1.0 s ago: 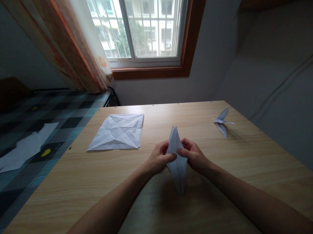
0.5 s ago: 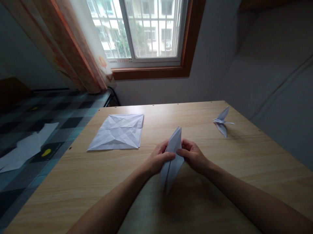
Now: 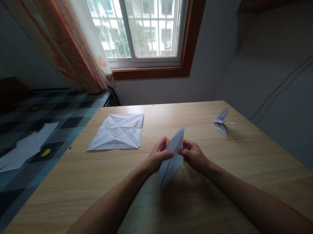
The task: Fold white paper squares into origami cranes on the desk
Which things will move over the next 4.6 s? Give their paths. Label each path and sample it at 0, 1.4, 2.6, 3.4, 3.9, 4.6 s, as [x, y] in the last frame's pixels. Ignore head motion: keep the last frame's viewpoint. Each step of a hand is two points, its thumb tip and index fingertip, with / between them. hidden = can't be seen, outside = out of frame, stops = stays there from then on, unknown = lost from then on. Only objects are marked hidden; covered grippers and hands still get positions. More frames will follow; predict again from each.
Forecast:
white origami paper: [173, 157] [175, 147] [175, 144] [172, 146] [171, 138] [169, 141]
left hand: [174, 154]/[167, 148] [171, 141]/[164, 140] [175, 148]/[173, 139] [170, 140]/[167, 137] [165, 141]/[163, 132] [159, 135]/[160, 142]
right hand: [177, 151]/[175, 148] [178, 145]/[183, 139] [179, 144]/[180, 136] [174, 152]/[172, 146] [176, 147]/[179, 153] [178, 151]/[191, 156]

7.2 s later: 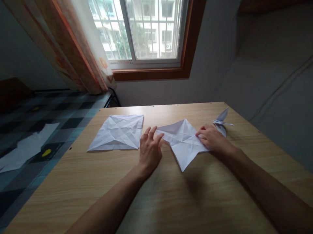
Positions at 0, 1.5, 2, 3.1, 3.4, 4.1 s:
white origami paper: [184, 141] [179, 148] [180, 150] [127, 120] [123, 131] [118, 130]
right hand: [201, 137]/[196, 137] [179, 142]/[175, 132] [205, 167]/[199, 141] [210, 140]/[214, 132] [210, 138]/[212, 133] [206, 131]/[211, 125]

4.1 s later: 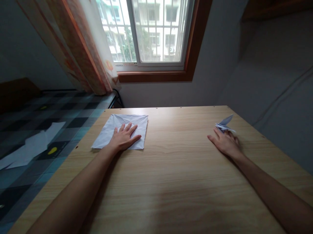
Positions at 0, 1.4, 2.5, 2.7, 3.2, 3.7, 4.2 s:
white origami paper: [224, 126] [182, 141] [179, 139] [180, 139] [182, 146] [182, 147] [178, 141]
left hand: [139, 135]/[136, 126] [179, 146]/[171, 139] [182, 148]/[179, 147] [179, 147]/[173, 141] [178, 145]/[179, 151] [178, 150]/[177, 142] [179, 143]/[179, 148]
right hand: [209, 135]/[215, 129] [184, 146]/[186, 147] [183, 148]/[187, 145] [184, 146]/[189, 141] [188, 144]/[184, 148] [183, 147]/[184, 146] [180, 152]/[181, 144]

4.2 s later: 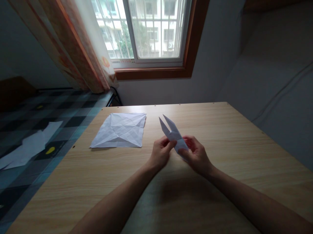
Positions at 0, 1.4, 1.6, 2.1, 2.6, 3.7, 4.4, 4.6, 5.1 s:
white origami paper: [176, 138] [180, 149] [180, 145] [182, 143] [181, 149] [185, 146] [181, 151] stops
left hand: [177, 141]/[177, 145] [183, 147]/[177, 146] [181, 145]/[175, 145] [181, 148]/[173, 148] [181, 145]/[172, 145] [182, 149]/[178, 134] [180, 145]/[178, 147] [180, 145]/[177, 150] [180, 147]/[170, 145]
right hand: [179, 150]/[180, 142] [178, 149]/[178, 145] [179, 149]/[179, 145] [180, 148]/[179, 146] [182, 147]/[186, 145] [187, 140]/[190, 137] [182, 144]/[183, 141] [181, 146]/[182, 142] [183, 144]/[187, 141]

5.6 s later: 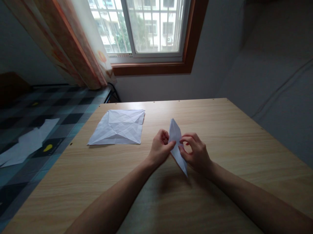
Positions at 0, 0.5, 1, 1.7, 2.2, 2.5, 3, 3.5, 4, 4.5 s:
white origami paper: [177, 145] [177, 145] [177, 143] [179, 147] [181, 144] [183, 148] [185, 152] [178, 141] [179, 138] [178, 138]
left hand: [177, 142]/[168, 139] [177, 142]/[168, 140] [177, 141]/[167, 136] [180, 146]/[173, 136] [180, 142]/[173, 141] [182, 145]/[176, 144] [183, 147]/[177, 146] [175, 136]/[169, 133] [173, 139]/[171, 135] [177, 142]/[173, 131]
right hand: [181, 145]/[180, 143] [184, 147]/[180, 147] [183, 142]/[184, 132] [181, 146]/[177, 137] [183, 142]/[181, 137] [187, 147]/[182, 139] [188, 150]/[181, 143] [183, 139]/[188, 134] [185, 138]/[187, 137] [183, 141]/[184, 131]

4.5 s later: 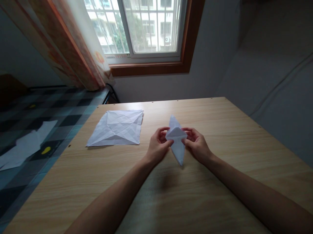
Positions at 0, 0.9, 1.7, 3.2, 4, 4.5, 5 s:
white origami paper: [177, 138] [172, 142] [171, 133] [177, 133] [187, 139] [185, 138] [179, 130]
left hand: [175, 142]/[171, 131] [166, 131]/[165, 137] [148, 128]/[149, 125] [161, 129]/[164, 135] [168, 143]/[175, 146] [166, 144]/[164, 146] unknown
right hand: [181, 141]/[183, 131] [176, 145]/[179, 150] [183, 137]/[184, 144] [191, 129]/[191, 132] unknown

